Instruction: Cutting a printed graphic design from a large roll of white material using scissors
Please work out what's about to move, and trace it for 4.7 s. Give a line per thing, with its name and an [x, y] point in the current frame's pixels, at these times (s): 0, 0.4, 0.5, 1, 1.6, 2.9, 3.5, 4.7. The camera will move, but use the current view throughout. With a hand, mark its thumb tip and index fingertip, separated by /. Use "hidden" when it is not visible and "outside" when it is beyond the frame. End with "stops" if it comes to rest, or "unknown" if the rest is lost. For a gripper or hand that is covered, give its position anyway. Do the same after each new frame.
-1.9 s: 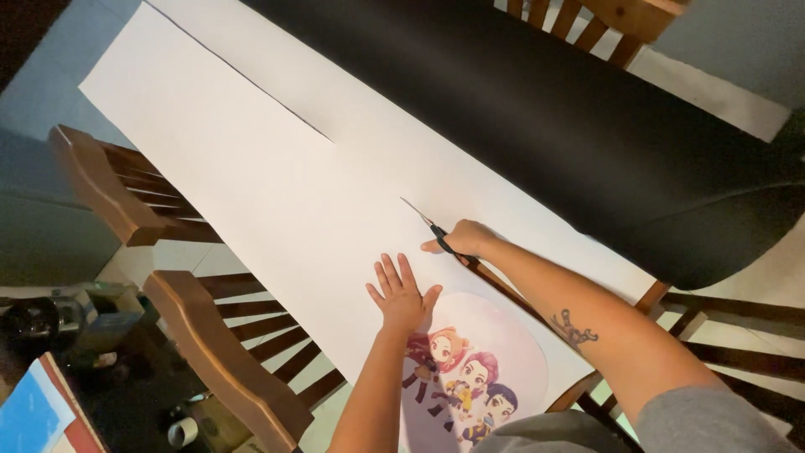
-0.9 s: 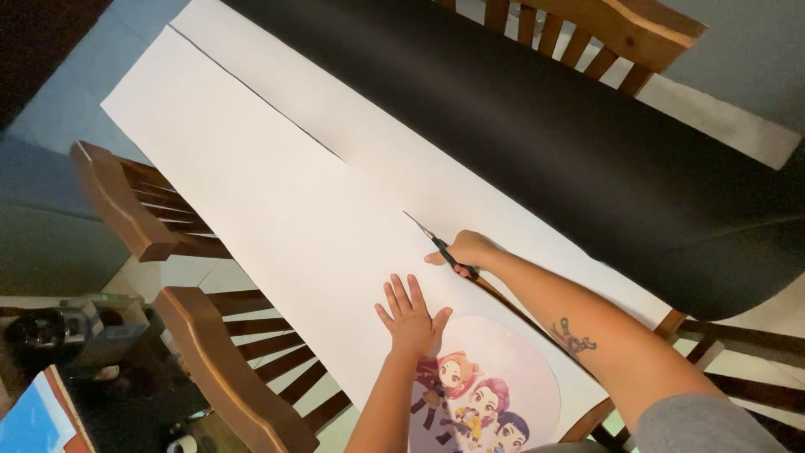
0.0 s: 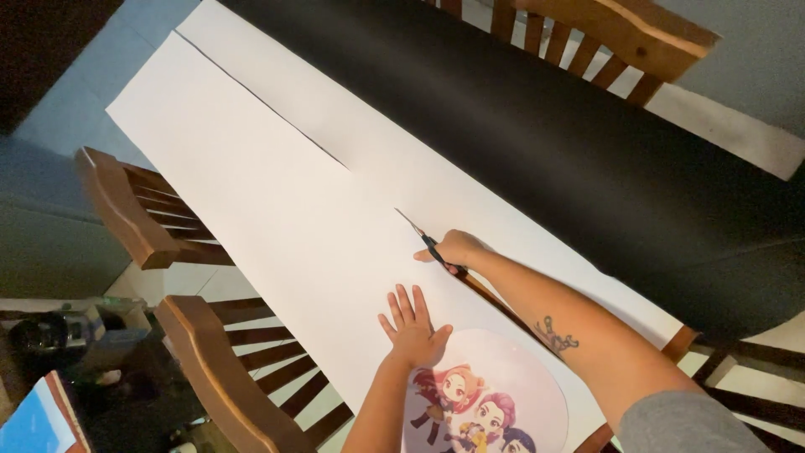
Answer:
black-handled scissors: [429, 242] [421, 240] [421, 239] [411, 232] [403, 227] [381, 210] [375, 204] [361, 192]
right hand: [418, 262]/[444, 267] [405, 256]/[434, 265] [404, 256]/[435, 265] [397, 251]/[429, 258] [388, 244]/[417, 249] [369, 226]/[396, 229] [363, 220]/[390, 223] [352, 210]/[375, 209]

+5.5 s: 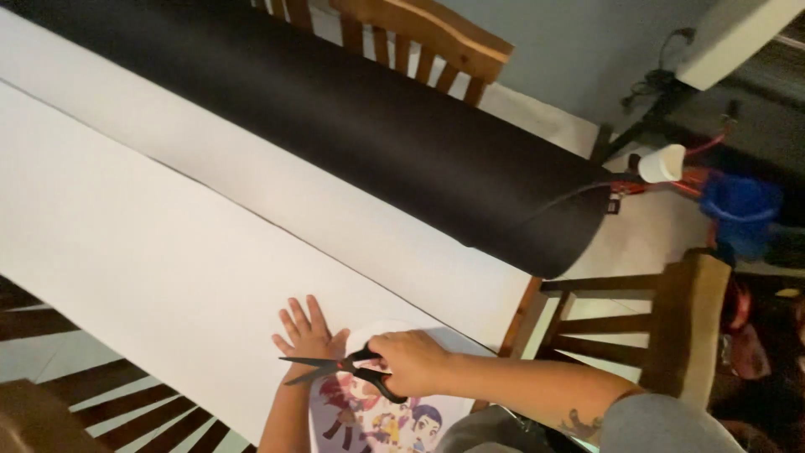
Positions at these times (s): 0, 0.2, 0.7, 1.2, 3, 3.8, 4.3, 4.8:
black-handled scissors: [345, 365] [456, 313] [570, 184] [600, 268] [463, 330] [321, 259] outside outside
arch-shaped cartoon print: [384, 403] [384, 403] [384, 403] [384, 403] [384, 403] [257, 283] outside outside
large black roll of material: [314, 120] [314, 120] [370, 102] [392, 113] [381, 34] stops
left hand: [347, 330]/[309, 298] [345, 325]/[307, 296] [498, 195]/[490, 164] [507, 208]/[502, 167] unknown
right hand: [372, 379]/[382, 362] [456, 337]/[472, 328] [546, 209]/[569, 223] [580, 253]/[590, 259] [455, 363]/[482, 353] [309, 283]/[320, 296] outside outside

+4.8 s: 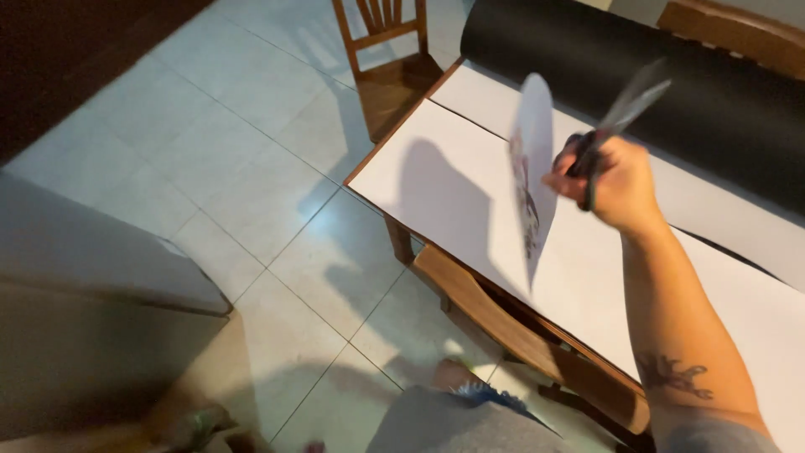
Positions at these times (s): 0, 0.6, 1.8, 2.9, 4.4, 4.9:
black-handled scissors: [597, 141] [513, 129] [491, 213] [484, 203] [527, 436] [474, 290]
arch-shaped cartoon print: [532, 182] [434, 188] [434, 191] [433, 186] [427, 161] [427, 161]
wooden slat-back chair: [528, 346] [528, 346] [528, 346] [528, 346] [541, 374] [543, 366]
right hand: [548, 183]/[564, 169] [487, 147]/[499, 147] [476, 226]/[481, 233] [469, 217]/[476, 224] [536, 399]/[543, 405] [436, 287]/[457, 294]

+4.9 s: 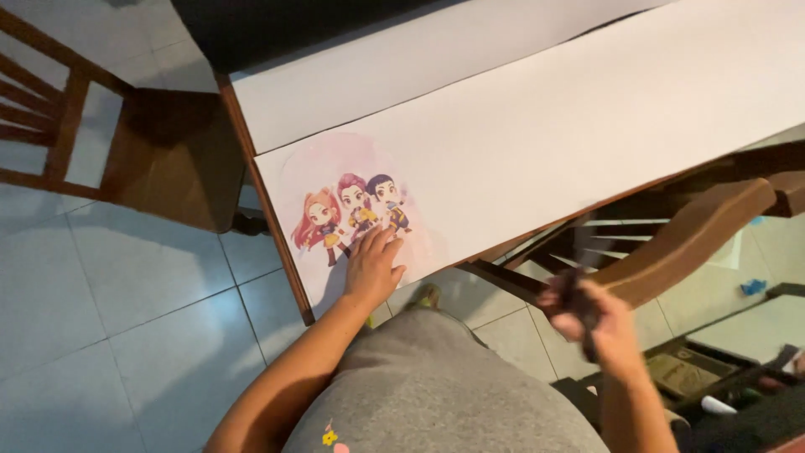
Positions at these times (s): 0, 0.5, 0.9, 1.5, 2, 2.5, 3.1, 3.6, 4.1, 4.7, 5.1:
black-handled scissors: [576, 282] [474, 319] [467, 310] [460, 294] [457, 292] [458, 292] [454, 285] [451, 282] [445, 270] [441, 260] [436, 249]
left hand: [403, 266]/[400, 240] [409, 268]/[410, 231] [408, 267]/[410, 231] [407, 267]/[409, 231] [408, 267]/[409, 231] [412, 262]/[411, 228] [414, 262]/[408, 225] stops
right hand: [555, 319]/[560, 295] [462, 336]/[473, 347] [456, 327]/[466, 338] [448, 313]/[462, 324] [445, 312]/[461, 326] [445, 314]/[463, 328] [440, 307]/[460, 320] [438, 303]/[460, 318] [430, 289]/[453, 306] [427, 277]/[449, 296] [423, 271]/[437, 286]

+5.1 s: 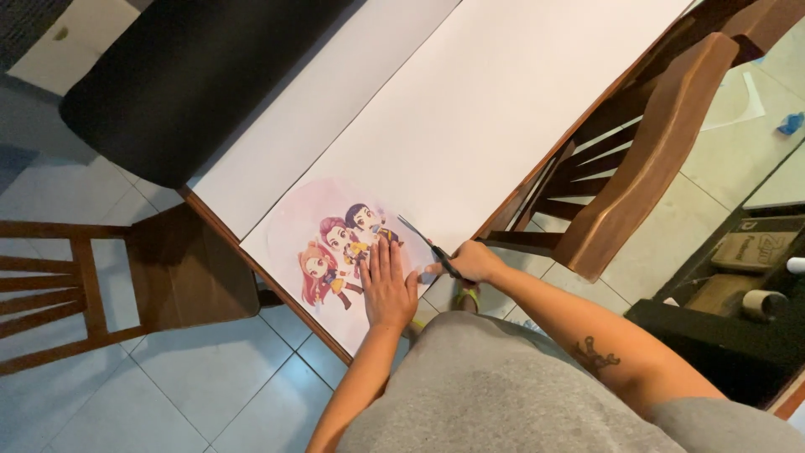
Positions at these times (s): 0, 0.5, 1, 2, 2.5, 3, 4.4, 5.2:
black-handled scissors: [435, 249] [431, 244] [425, 239] [411, 228] [413, 224] [393, 215] [375, 196] [352, 173]
left hand: [416, 271]/[395, 242] [415, 271]/[393, 242] [415, 271]/[392, 243] [415, 270]/[392, 242] [448, 281]/[432, 271] [455, 286]/[431, 272] [452, 284]/[441, 244] [453, 281]/[442, 242]
right hand: [431, 275]/[452, 282] [438, 265]/[449, 277] [428, 254]/[441, 268] [417, 244]/[428, 257] [425, 233]/[434, 240] [396, 228]/[410, 234] [370, 211]/[389, 224] [338, 192]/[373, 204]

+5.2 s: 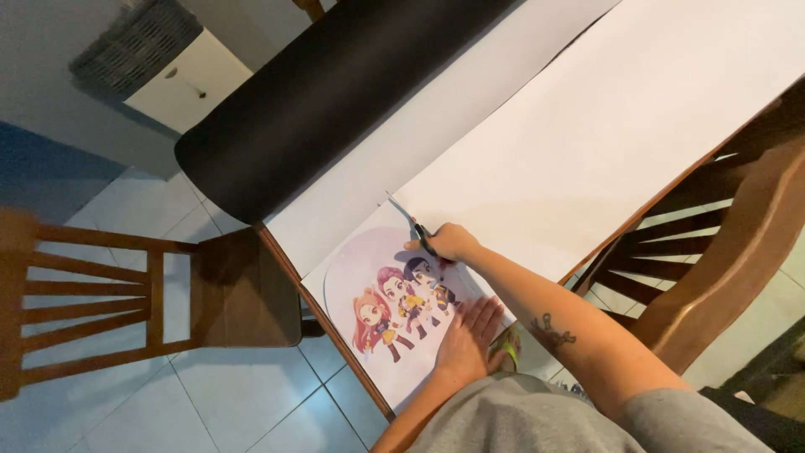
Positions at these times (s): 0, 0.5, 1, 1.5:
black-handled scissors: [419, 229] [415, 225] [446, 275] [449, 282]
left hand: [508, 349]/[499, 305] [508, 350]/[501, 306] [426, 346]/[405, 321] [367, 354]/[355, 349]
right hand: [403, 247]/[435, 260] [399, 240]/[433, 253] [461, 293]/[463, 282] [468, 307]/[471, 285]

